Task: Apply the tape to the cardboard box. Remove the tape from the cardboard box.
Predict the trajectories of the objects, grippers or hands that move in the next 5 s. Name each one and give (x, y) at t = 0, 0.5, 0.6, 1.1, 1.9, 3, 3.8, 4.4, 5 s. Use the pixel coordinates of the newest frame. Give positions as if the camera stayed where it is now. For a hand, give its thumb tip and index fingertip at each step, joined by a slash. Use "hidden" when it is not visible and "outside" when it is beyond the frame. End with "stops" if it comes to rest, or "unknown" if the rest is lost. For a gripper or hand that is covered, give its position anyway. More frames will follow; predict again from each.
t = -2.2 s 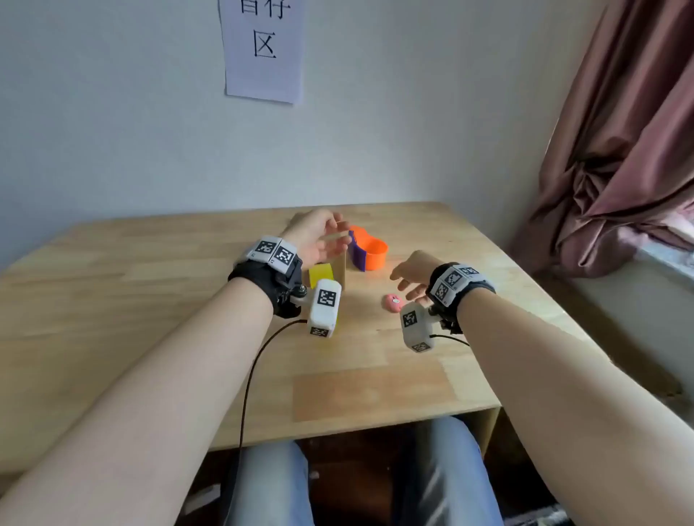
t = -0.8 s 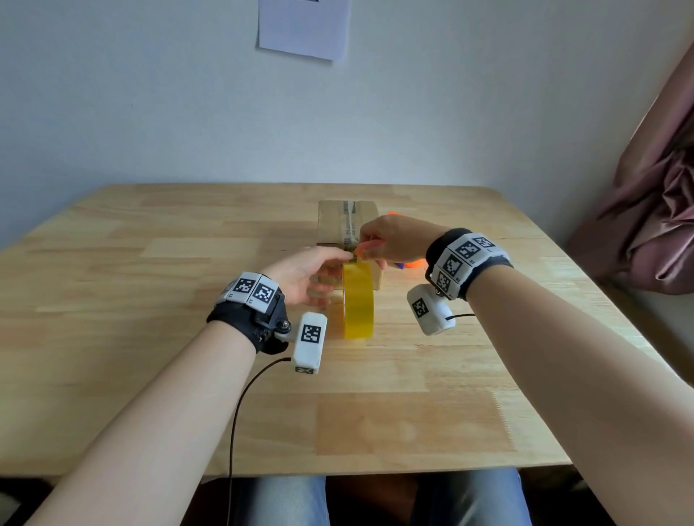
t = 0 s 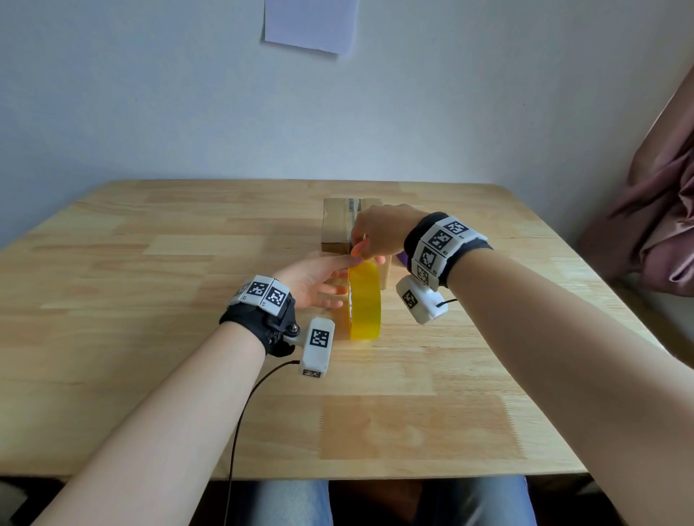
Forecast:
yellow tape roll: (364, 299) (365, 299) (365, 299) (365, 300) (373, 306) (374, 310) (416, 315) (451, 327) (473, 291)
small pink round cutter: (359, 249) (355, 248) (356, 248) (370, 248) (430, 297) hidden hidden hidden (429, 300)
left hand: (365, 263)/(353, 265) (365, 262)/(351, 265) (365, 262)/(354, 264) (371, 261)/(358, 264) (373, 265)/(366, 258) (362, 261)/(362, 264) (370, 259)/(371, 262) (372, 256)/(377, 261) (381, 254)/(375, 260)
right hand: (353, 251)/(363, 257) (358, 250)/(372, 252) (359, 250)/(372, 251) (372, 254)/(388, 256) (422, 298)/(441, 312) (372, 276)/(378, 285) (399, 276)/(409, 280) (431, 286)/(436, 293) (460, 265)/(480, 276)

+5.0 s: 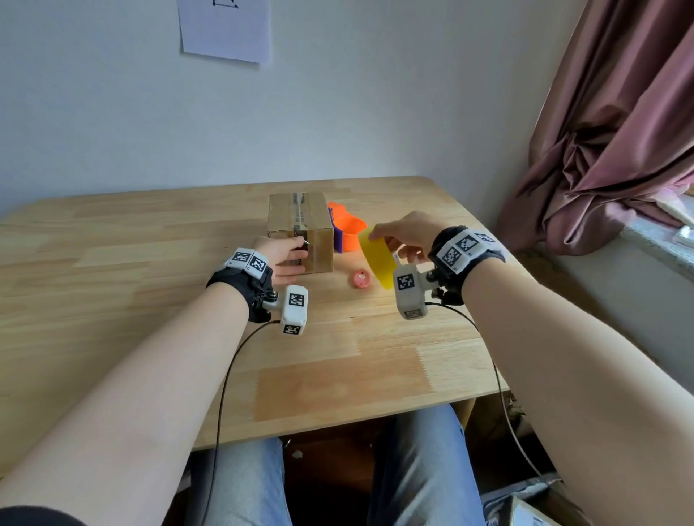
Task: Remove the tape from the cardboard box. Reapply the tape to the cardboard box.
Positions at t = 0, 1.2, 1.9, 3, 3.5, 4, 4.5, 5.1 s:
yellow tape roll: (377, 258) (398, 247) (398, 247) (398, 247) (398, 247) (398, 247) (377, 245) (303, 217)
small cardboard box: (300, 229) (300, 229) (300, 229) (300, 229) (287, 230) (278, 229) (272, 218) (260, 217)
left hand: (306, 240)/(303, 247) (297, 240)/(294, 240) (272, 255)/(268, 263) (277, 226)/(282, 224) (265, 223)/(260, 222) (283, 230)/(276, 233) (282, 220)/(260, 216) (285, 214)/(287, 221)
right hand: (372, 240)/(389, 247) (303, 223)/(298, 224) (295, 243)/(299, 229) (291, 261)/(302, 227) (305, 240)/(296, 230) (356, 232)/(352, 238) (378, 241)/(382, 225) (321, 208)/(325, 191)

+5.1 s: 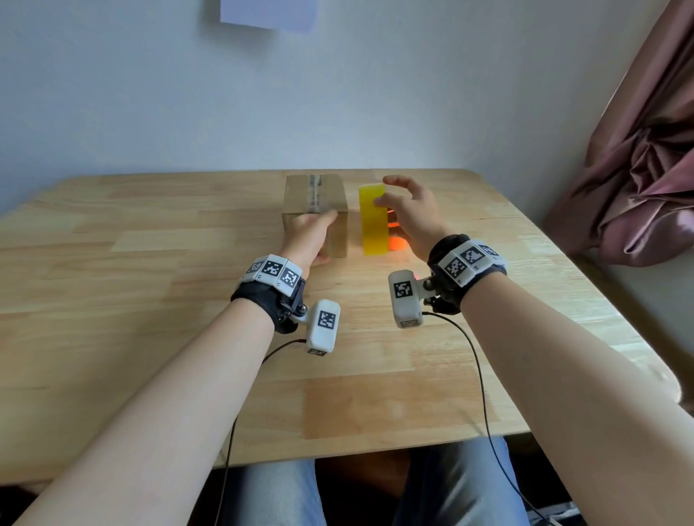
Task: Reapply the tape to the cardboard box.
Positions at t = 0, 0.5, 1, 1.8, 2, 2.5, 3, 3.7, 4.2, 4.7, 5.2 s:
yellow tape roll: (373, 219) (350, 259) (352, 264) (354, 268) (353, 266) (352, 266) (354, 267) (363, 264) (365, 265) stops
left hand: (335, 210)/(337, 217) (363, 254)/(359, 248) (374, 256)/(358, 255) (373, 255)/(357, 256) (374, 256)/(359, 257) (373, 255)/(359, 255) (375, 258)/(360, 261) (391, 254)/(363, 253) (388, 260)/(358, 259) (387, 257)/(353, 253) (392, 255)/(368, 258)
right hand: (376, 204)/(380, 185) (357, 227)/(358, 219) (363, 229)/(361, 226) (360, 237)/(364, 235) (362, 237)/(367, 236) (361, 234)/(364, 233) (365, 238)/(370, 240) (377, 236)/(382, 239) (385, 236)/(387, 238) (382, 235)/(395, 246) (387, 241)/(395, 243)

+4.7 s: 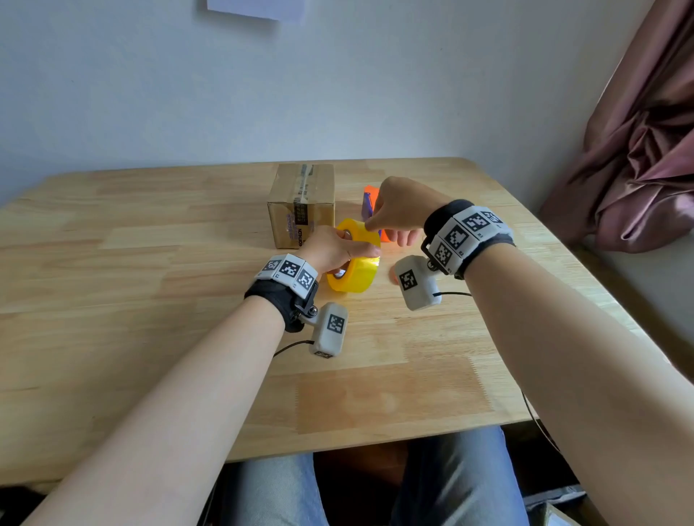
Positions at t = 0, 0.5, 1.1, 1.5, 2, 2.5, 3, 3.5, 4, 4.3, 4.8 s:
yellow tape roll: (355, 257) (358, 257) (360, 261) (370, 264) (361, 264) (363, 261) (364, 263) (364, 264) (358, 263) (362, 264) (365, 263)
left hand: (379, 249)/(345, 246) (384, 246)/(361, 250) (380, 242)/(350, 250) (376, 241)/(369, 252) (370, 231)/(350, 252) (359, 221)/(340, 216) (358, 214)/(356, 209) (365, 213)/(365, 212) (363, 209)/(361, 211) stops
right hand: (373, 226)/(387, 238) (378, 233)/(387, 234) (377, 225)/(384, 231) (376, 225)/(384, 223) (351, 206)/(357, 204) (355, 204)/(361, 204) (360, 203)/(367, 204) (361, 207)/(367, 207) (368, 208)/(374, 189) (366, 217)/(367, 213) (362, 219)/(362, 220)

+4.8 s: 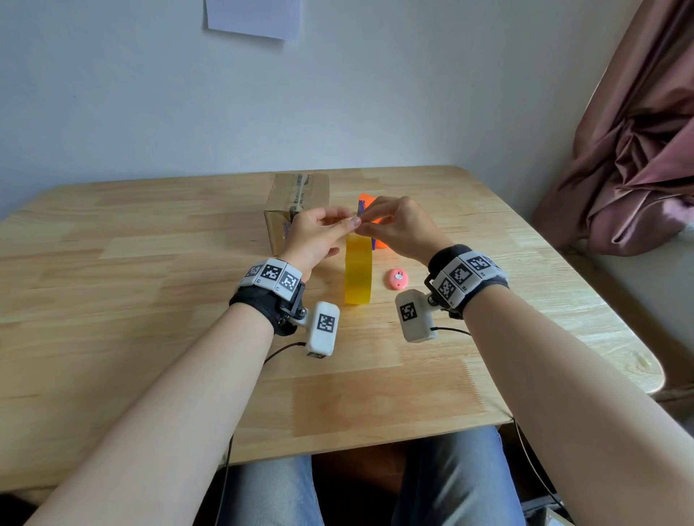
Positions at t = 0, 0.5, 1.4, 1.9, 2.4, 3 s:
yellow tape roll: (358, 269) (360, 271) (425, 230) (422, 259) (442, 244) (442, 244)
small pink round cutter: (397, 279) (397, 279) (397, 279) (397, 279) (398, 281) (369, 260)
left hand: (359, 218)/(353, 218) (364, 250)/(345, 245) (399, 220)/(393, 221) (331, 198)/(341, 190) (293, 214)/(286, 201) (285, 215)/(286, 203)
right hand: (355, 226)/(356, 227) (354, 225)/(356, 228) (397, 213)/(419, 218) (397, 256)/(423, 250) (385, 282)/(393, 279) (362, 238)/(353, 237)

